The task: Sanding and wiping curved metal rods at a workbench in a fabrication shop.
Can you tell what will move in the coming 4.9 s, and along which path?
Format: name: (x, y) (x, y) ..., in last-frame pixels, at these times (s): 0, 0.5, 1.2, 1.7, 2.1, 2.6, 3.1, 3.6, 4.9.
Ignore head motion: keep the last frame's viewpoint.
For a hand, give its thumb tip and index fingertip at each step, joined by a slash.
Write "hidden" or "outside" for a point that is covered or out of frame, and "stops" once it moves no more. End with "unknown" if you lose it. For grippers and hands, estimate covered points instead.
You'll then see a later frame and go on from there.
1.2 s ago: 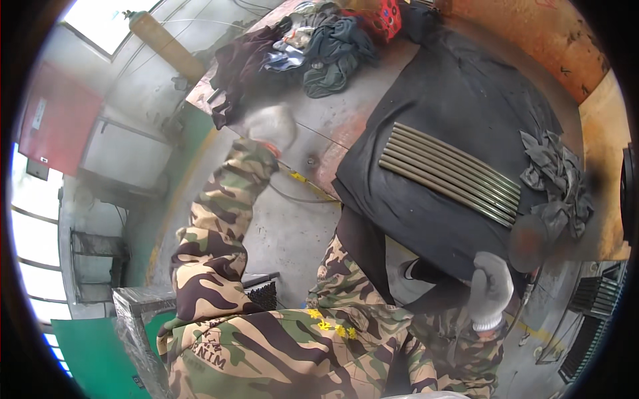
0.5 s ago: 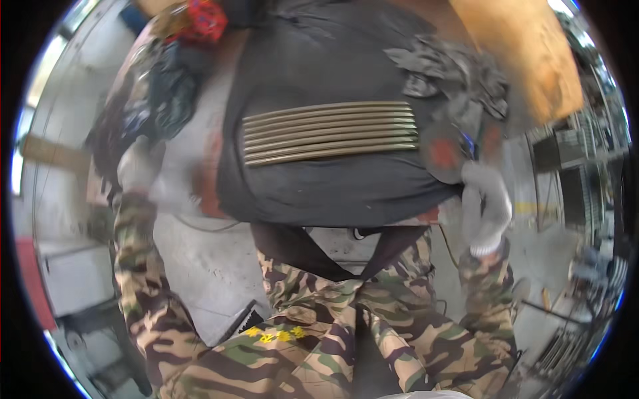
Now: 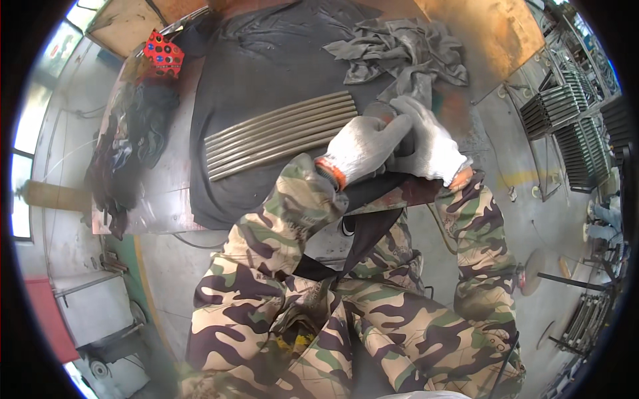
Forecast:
handheld orbital sander: (399, 130) (393, 132) (400, 137) (396, 131) (402, 137) (395, 127) (397, 134) (393, 134) (422, 157)
round gray sanding disc: (379, 117) (376, 118) (372, 120) (368, 131) (372, 126) (371, 132) (358, 147) (334, 163) (114, 127)
left hand: (404, 126)/(389, 155) (386, 120)/(388, 143) (392, 116)/(395, 143) (376, 135)/(378, 157) (387, 126)/(385, 159) (374, 137)/(376, 157) (358, 154)/(363, 175) (325, 167)/(328, 190) (122, 141)/(112, 142)
right hand: (395, 162)/(396, 101) (385, 161)/(389, 103) (389, 160)/(392, 105) (394, 160)/(394, 105) (395, 163)/(396, 106) (393, 159)/(394, 102) (400, 174)/(395, 107) (399, 170)/(393, 105) (425, 192)/(431, 129)

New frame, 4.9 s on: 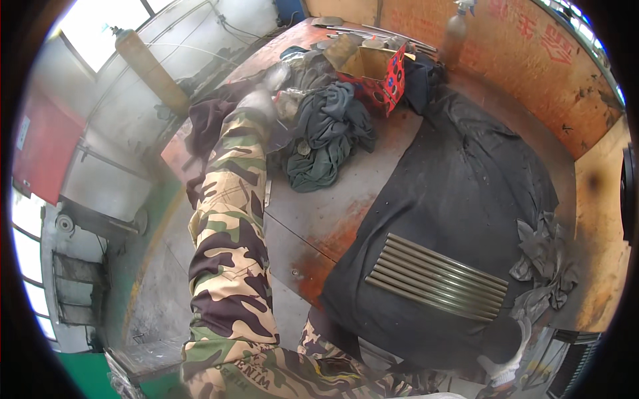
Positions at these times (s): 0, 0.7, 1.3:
red printed cardboard box: (374, 76) (391, 68) (344, 65)
left hand: (273, 100)/(261, 89) (391, 109)/(393, 104) (322, 79)/(318, 79)

